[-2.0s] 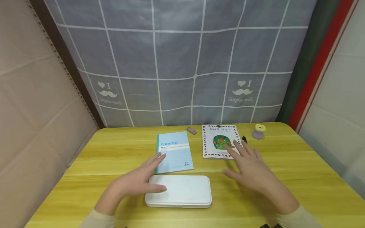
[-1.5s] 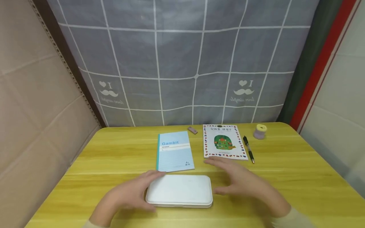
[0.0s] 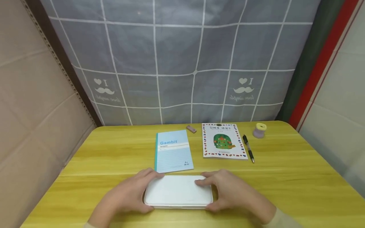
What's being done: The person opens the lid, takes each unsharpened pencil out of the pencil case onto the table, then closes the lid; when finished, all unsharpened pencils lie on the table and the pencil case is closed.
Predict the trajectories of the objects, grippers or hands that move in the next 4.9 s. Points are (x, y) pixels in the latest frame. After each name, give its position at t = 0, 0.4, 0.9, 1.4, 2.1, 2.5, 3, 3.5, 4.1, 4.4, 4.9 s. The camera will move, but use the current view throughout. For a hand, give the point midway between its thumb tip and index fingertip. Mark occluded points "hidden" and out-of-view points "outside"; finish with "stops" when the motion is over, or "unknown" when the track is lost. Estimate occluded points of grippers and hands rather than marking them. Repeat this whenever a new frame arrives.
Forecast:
white plastic pencil case: (179, 192) (178, 192) (178, 192) (178, 193) (178, 193) (178, 185) (179, 182) (179, 181) (179, 180) (179, 180) (179, 177)
left hand: (158, 193) (159, 194) (159, 194) (158, 195) (153, 186) (150, 181) (149, 182) (151, 184) (152, 183) (151, 182) (152, 180)
right hand: (200, 198) (200, 198) (200, 198) (199, 197) (204, 182) (205, 163) (205, 166) (206, 166) (198, 181) (196, 185) (195, 181)

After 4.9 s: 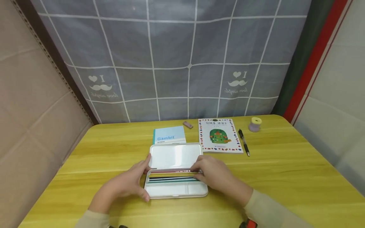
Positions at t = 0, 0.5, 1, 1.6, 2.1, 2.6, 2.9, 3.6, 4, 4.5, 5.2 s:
gold pencil: (176, 174) (176, 172) (178, 169) (208, 163) (228, 165) (231, 164) stops
right hand: (192, 176) (192, 174) (195, 171) (226, 164) (247, 166) (247, 166) (247, 166) (246, 165) (241, 159) (214, 158) (197, 168)

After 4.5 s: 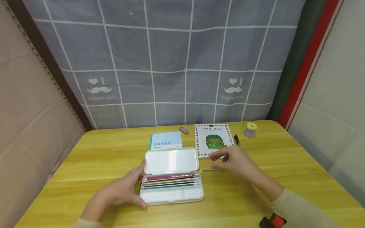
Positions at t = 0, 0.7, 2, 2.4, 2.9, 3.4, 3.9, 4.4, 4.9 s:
red pencil: hidden (171, 178) (171, 177) (171, 177) (174, 177) (182, 176) (192, 175) (200, 176) (211, 175)
right hand: (211, 163) (193, 174) (189, 178) (188, 178) (192, 178) (198, 178) (209, 177) (217, 175) (229, 175)

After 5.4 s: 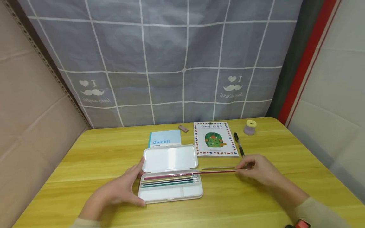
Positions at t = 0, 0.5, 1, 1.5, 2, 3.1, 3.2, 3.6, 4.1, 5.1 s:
red pencil: (219, 172) (227, 171) stops
right hand: (237, 172) (244, 172) (244, 173) (244, 173) (244, 174) (222, 163) (216, 163) (195, 172) (189, 177) (193, 174)

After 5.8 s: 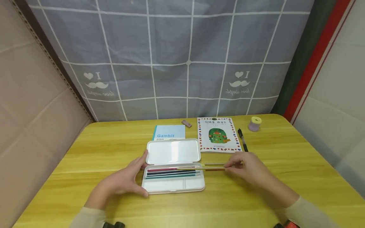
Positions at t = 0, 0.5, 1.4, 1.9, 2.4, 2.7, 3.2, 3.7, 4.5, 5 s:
yellow pencil: (204, 168) (225, 173) (232, 175) stops
right hand: (226, 170) (245, 175) (252, 177) (252, 177) (250, 174) (240, 166) (218, 163) (198, 170) (193, 172) (192, 173)

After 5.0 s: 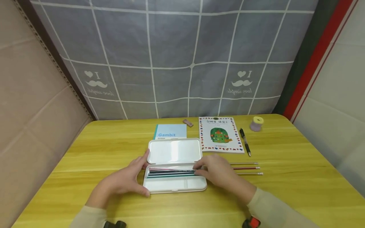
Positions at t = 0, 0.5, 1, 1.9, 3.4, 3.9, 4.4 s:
black pencil: (175, 170) (180, 168) (198, 164) (225, 160) (231, 160) stops
right hand: (194, 173) (199, 168) (217, 163) (244, 161) (249, 161) (247, 159) (227, 156)

